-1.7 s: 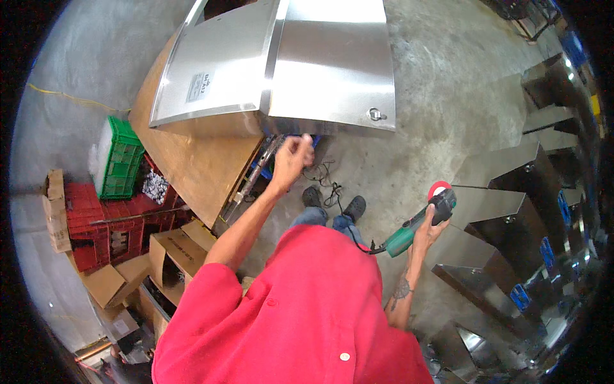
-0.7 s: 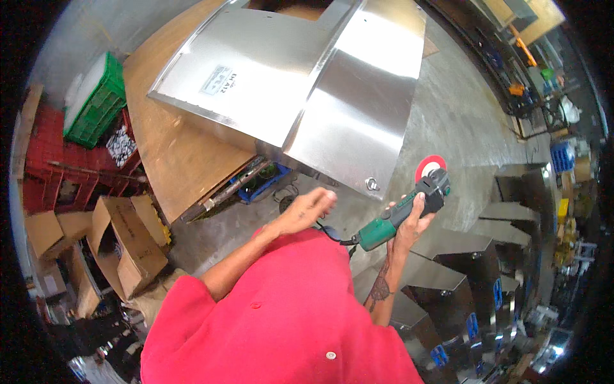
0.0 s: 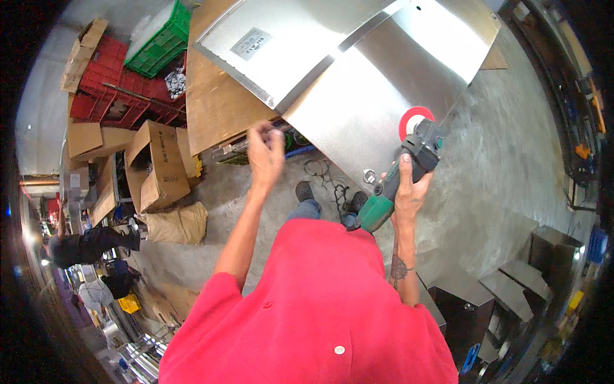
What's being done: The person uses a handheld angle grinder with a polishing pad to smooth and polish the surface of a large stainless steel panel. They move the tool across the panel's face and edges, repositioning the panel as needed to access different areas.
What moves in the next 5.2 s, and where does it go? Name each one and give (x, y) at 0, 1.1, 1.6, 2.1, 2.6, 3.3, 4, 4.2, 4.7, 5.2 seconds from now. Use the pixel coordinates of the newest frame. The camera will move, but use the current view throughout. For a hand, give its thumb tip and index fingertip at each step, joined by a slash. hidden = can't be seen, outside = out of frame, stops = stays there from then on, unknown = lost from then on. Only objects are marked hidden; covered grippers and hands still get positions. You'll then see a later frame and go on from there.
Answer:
green angle grinder with red pad: (403, 171) (282, 162) (281, 157) (280, 157) (279, 157) (277, 156) (318, 162) (329, 168) stops
left hand: (277, 129)/(269, 125) (270, 215)/(271, 166) (266, 211)/(270, 163) (266, 210)/(270, 164) (265, 211)/(268, 163) (264, 211)/(267, 161) (283, 211)/(292, 157) (266, 131)/(267, 114) (283, 115)/(278, 92) (271, 106)/(269, 93)
right hand: (407, 155)/(418, 151) (269, 164)/(316, 139) (268, 161)/(315, 137) (268, 160)/(313, 136) (268, 160)/(314, 136) (269, 160)/(310, 131) (321, 150)/(352, 145) (324, 153)/(358, 152) (326, 151)/(362, 147) (319, 151)/(358, 146)

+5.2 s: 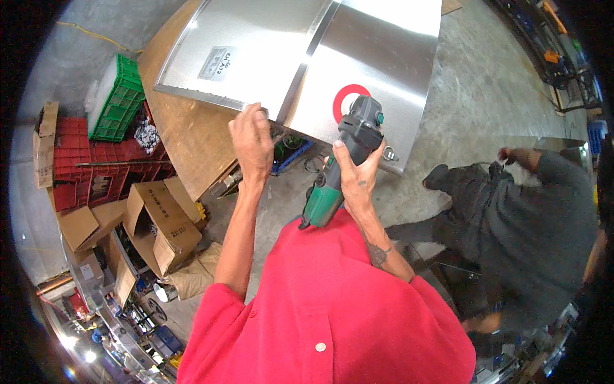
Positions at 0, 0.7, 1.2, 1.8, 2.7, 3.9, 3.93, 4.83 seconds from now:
green angle grinder with red pad: (347, 156) (319, 131) (306, 171) (305, 164) (303, 162) (306, 164) (306, 162) (363, 135)
left hand: (266, 117)/(259, 105) (356, 208)/(330, 170) (320, 195)/(325, 174) (317, 187)/(325, 169) (315, 192)/(323, 167) (317, 191)/(328, 167) (316, 190)/(327, 166) (333, 173)/(338, 155)
right hand: (335, 144)/(366, 126) (291, 158)/(331, 97) (294, 193)/(310, 138) (295, 184)/(313, 130) (293, 185)/(312, 128) (297, 183)/(311, 128) (296, 182)/(310, 127) (344, 142)/(377, 90)

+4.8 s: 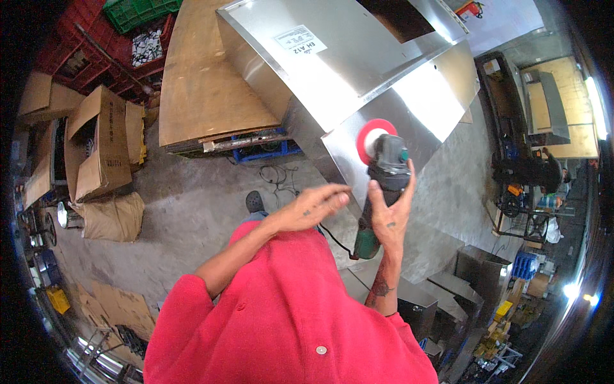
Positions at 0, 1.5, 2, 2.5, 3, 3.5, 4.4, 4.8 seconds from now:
green angle grinder with red pad: (383, 186) (389, 208) (383, 217) (392, 200) (394, 194) (376, 142) (389, 112) (394, 135)
large stainless steel hood panel: (366, 84) (366, 84) (366, 84) (366, 65) (335, 30) (355, 51) stops
left hand: (340, 201)/(343, 186) (327, 240)/(356, 214) (331, 206)/(361, 188) (318, 90)/(321, 73) (255, 25)/(254, 16) (365, 183)/(361, 156) (414, 143)/(388, 126) (420, 163)/(397, 153)
right hand: (370, 185)/(409, 161) (406, 202)/(405, 205) (408, 211)/(403, 214) (413, 192)/(409, 195) (416, 184)/(409, 187) (390, 130)/(385, 132) (427, 124)/(421, 126) (410, 124)/(406, 127)

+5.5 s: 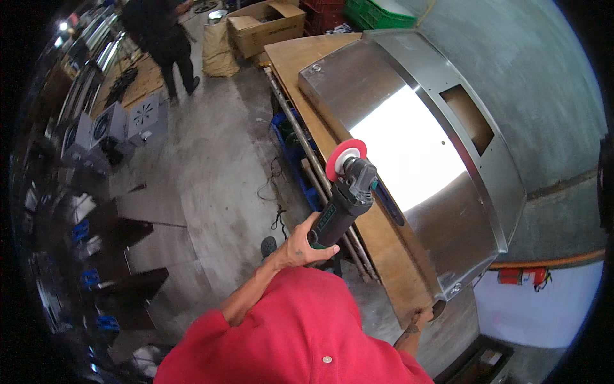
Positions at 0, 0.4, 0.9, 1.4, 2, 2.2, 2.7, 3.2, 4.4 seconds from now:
green angle grinder with red pad: (343, 202) (367, 221) (371, 231) (459, 228) (518, 260) (494, 263) (386, 267) (347, 278) (323, 307)
large stainless steel hood panel: (427, 154) (427, 154) (427, 154) (416, 151) (415, 127) (413, 140) (407, 146) (419, 150) (420, 171)
left hand: (337, 249)/(331, 221) (377, 266)/(360, 239) (380, 274)/(363, 246) (433, 276)/(428, 240) (501, 285)/(505, 254) (475, 298)/(479, 260) (392, 303)/(380, 283) (357, 316)/(342, 291) (324, 351)/(315, 329)
right hand: (430, 303)/(426, 302) (440, 262)/(441, 258) (429, 258)/(432, 254) (436, 277)/(440, 273) (459, 280)/(464, 277) (471, 265)/(475, 262) (475, 229)/(481, 232) (475, 241)/(482, 249) (469, 266)/(476, 274)

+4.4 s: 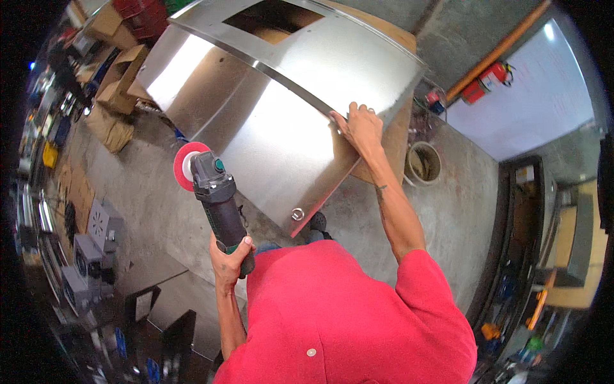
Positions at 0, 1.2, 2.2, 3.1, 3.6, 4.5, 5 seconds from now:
green angle grinder with red pad: (219, 204) (329, 287) (288, 256) (287, 256) (287, 256) (287, 258) (292, 260)
left hand: (248, 236)/(236, 227) (280, 303)/(304, 287) (290, 138)/(285, 115) stops
right hand: (332, 113)/(354, 115) (356, 274)/(347, 269) (304, 244)/(312, 253) (299, 242)/(311, 255) (298, 242)/(311, 256) (298, 245)/(312, 257) (298, 247)/(316, 258)

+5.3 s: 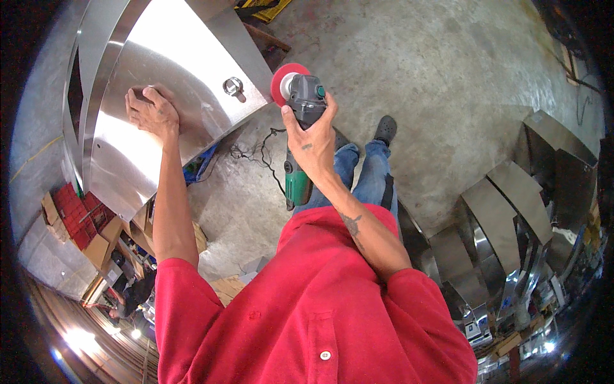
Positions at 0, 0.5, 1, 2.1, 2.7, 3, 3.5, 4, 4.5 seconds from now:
right hand: (284, 109)/(323, 92) (294, 103)/(330, 92) (294, 102)/(331, 87) (286, 112)/(327, 93) (296, 106)/(334, 93) (293, 106)/(331, 90) (284, 113)/(328, 89) (290, 110)/(330, 89) (297, 102)/(334, 86)

